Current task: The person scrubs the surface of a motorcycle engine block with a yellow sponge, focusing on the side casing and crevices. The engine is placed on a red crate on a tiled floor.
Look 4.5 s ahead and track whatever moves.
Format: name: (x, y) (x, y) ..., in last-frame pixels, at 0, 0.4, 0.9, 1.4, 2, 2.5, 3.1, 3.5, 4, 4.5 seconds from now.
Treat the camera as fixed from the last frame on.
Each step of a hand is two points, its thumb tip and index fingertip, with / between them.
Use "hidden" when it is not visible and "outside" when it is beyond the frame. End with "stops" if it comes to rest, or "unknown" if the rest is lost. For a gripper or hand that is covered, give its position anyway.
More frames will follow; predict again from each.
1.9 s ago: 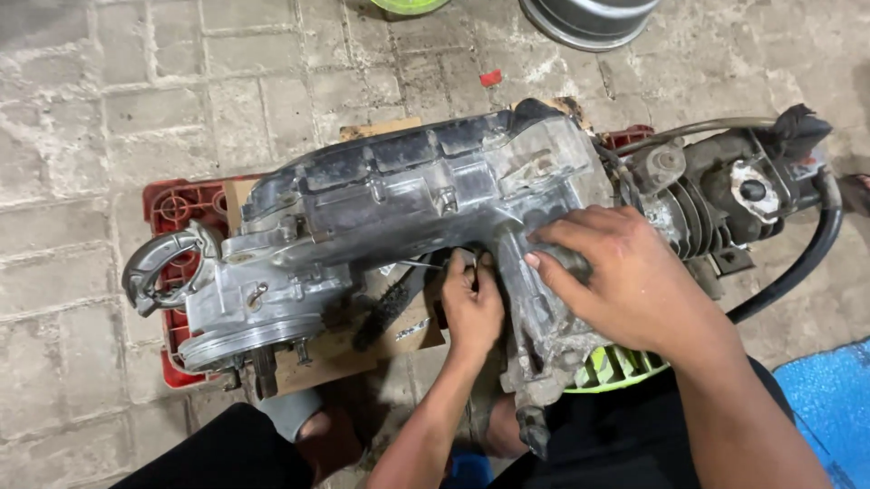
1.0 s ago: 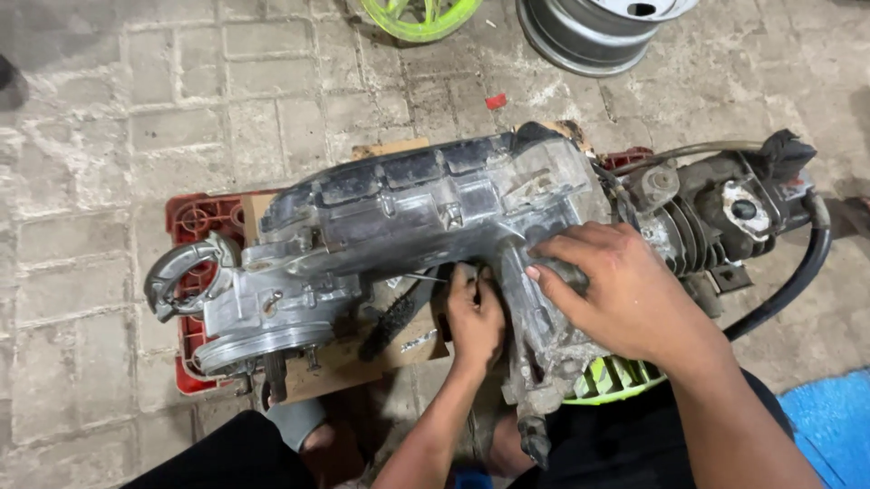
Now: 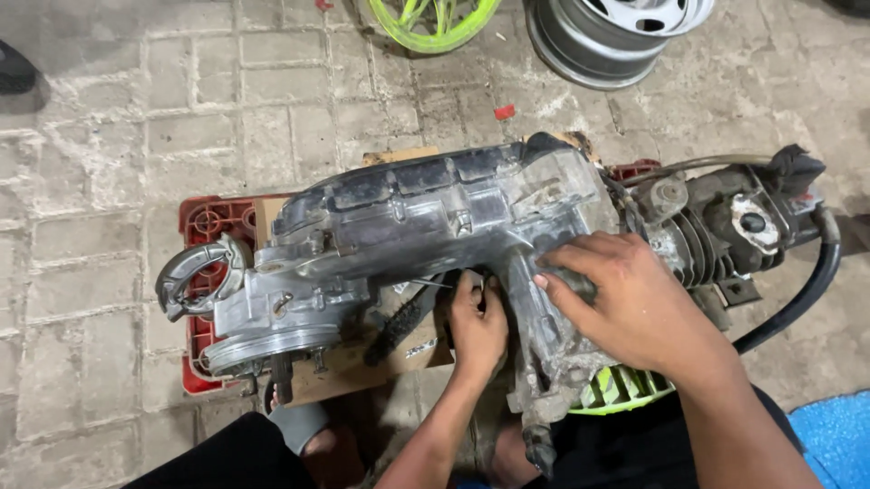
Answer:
small worn scouring sponge: (478, 280) (486, 277) (485, 271) (483, 275) (479, 277) (503, 281) (492, 285) (497, 284) (490, 288) (497, 286)
left hand: (492, 279)/(493, 294) (500, 280)/(499, 295) (500, 276)/(500, 290) (492, 279)/(487, 273) (492, 277)/(495, 276) (513, 285)/(511, 297) (499, 293)/(506, 294) (502, 290)/(508, 283) (498, 293)/(501, 292) (505, 293)/(510, 292)

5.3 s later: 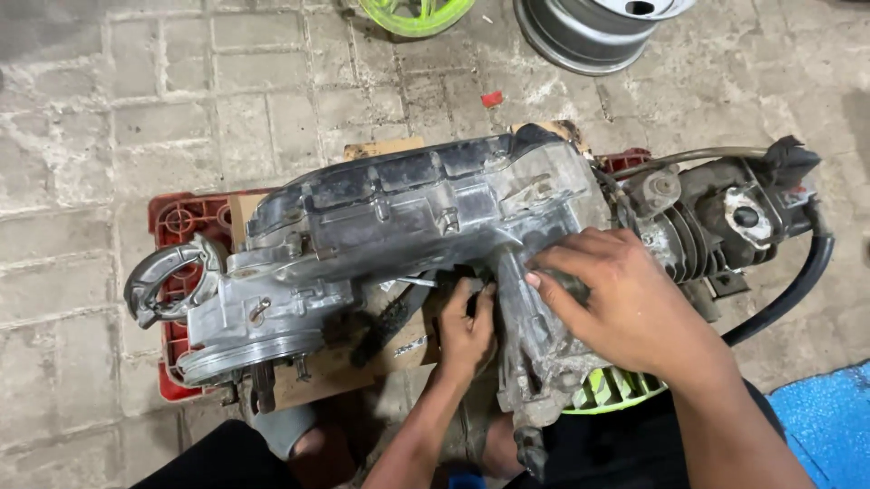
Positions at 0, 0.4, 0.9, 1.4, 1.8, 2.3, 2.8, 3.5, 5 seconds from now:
motorcycle engine block: (496, 232) (495, 234) (498, 233) (497, 234) (499, 233) (497, 232) (495, 234) (488, 243) (503, 252)
small worn scouring sponge: (478, 285) (477, 278) (476, 274) (473, 271) (471, 271) (480, 268) (464, 277) (479, 307) (476, 288)
left hand: (487, 292)/(492, 285) (487, 287)/(489, 282) (485, 280)/(486, 293) (483, 272)/(486, 285) (483, 273)/(484, 286) (488, 271)/(486, 290) (474, 279)/(479, 275) (487, 312)/(471, 290) (480, 298)/(483, 311)
right hand: (533, 279)/(530, 269) (533, 278)/(531, 270) (533, 280)/(533, 273) (535, 279)/(534, 271) (535, 278)/(534, 271) (535, 280)/(533, 270) (534, 277)/(533, 272) (568, 263)/(568, 257) (575, 265)/(568, 272)

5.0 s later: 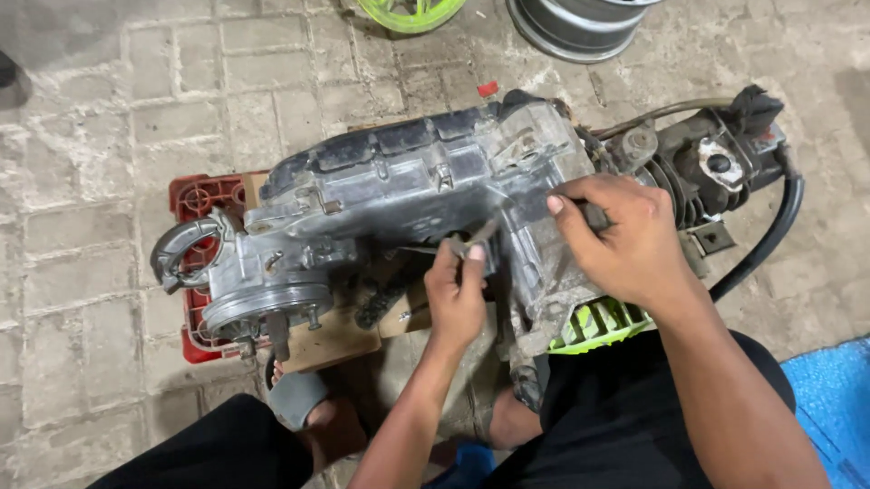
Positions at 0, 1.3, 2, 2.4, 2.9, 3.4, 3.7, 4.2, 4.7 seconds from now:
small worn scouring sponge: (473, 246) (473, 255) (490, 254) (486, 259) (499, 263) (489, 263) (487, 264) (504, 269) (490, 267)
left hand: (477, 254)/(480, 267) (477, 252)/(482, 259) (495, 256)/(481, 290) (493, 257)/(486, 289) (501, 263)/(491, 295) (495, 266)/(494, 292) (494, 267)/(489, 293) (508, 274)/(494, 297) (494, 268)/(489, 295)

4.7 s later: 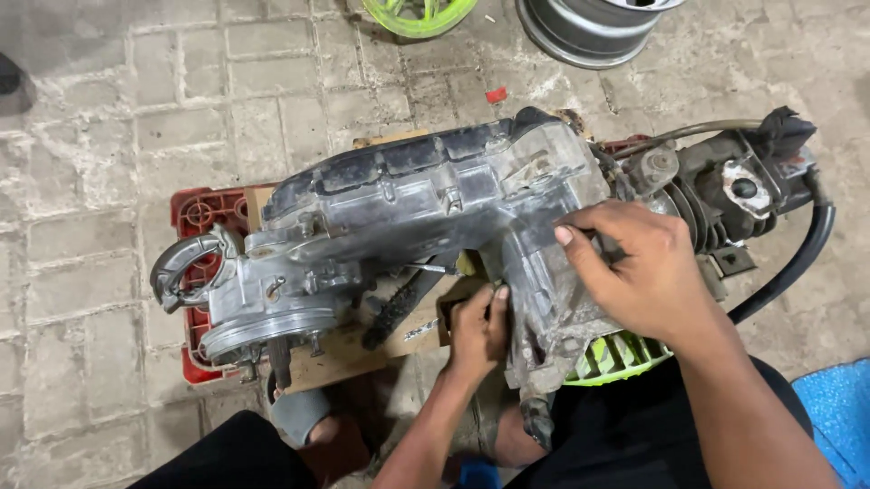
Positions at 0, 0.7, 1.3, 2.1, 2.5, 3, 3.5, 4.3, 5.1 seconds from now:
small worn scouring sponge: (498, 288) (502, 288) (502, 281) (499, 286) (509, 294) (509, 319) (518, 315) (509, 305) (501, 289)
left hand: (501, 290)/(495, 316) (508, 294)/(504, 314) (511, 286)/(490, 311) (509, 288)/(494, 307) (515, 299)/(492, 323) (513, 316)/(501, 332) (521, 311)/(494, 337) (519, 303)/(496, 325) (509, 290)/(515, 298)

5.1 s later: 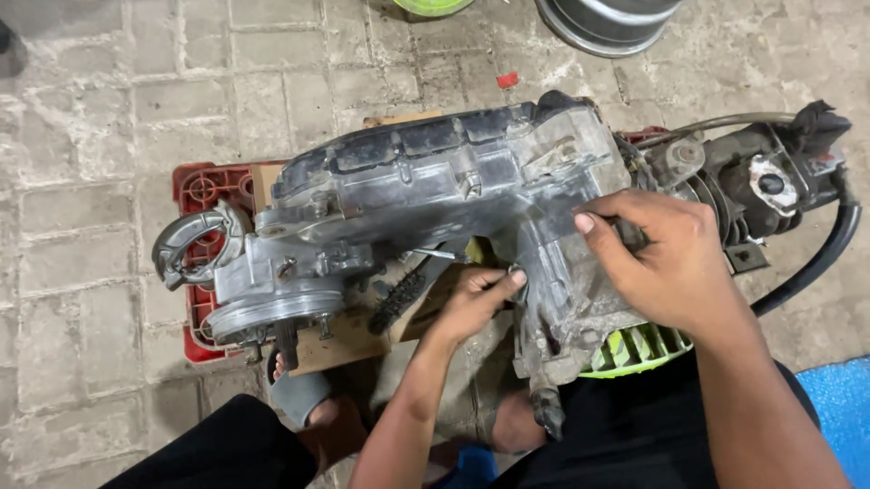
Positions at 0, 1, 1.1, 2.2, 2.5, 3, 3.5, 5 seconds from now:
small worn scouring sponge: (515, 278) (523, 296) (507, 265) (517, 307) (510, 291) (518, 283) (519, 281) (543, 281)
left hand: (524, 279)/(528, 288) (527, 297)/(500, 316) (516, 267)/(496, 293) (525, 305)/(496, 328) (518, 292)/(507, 321) (524, 289)/(521, 313) (524, 290)/(523, 300) (541, 288)/(528, 302)

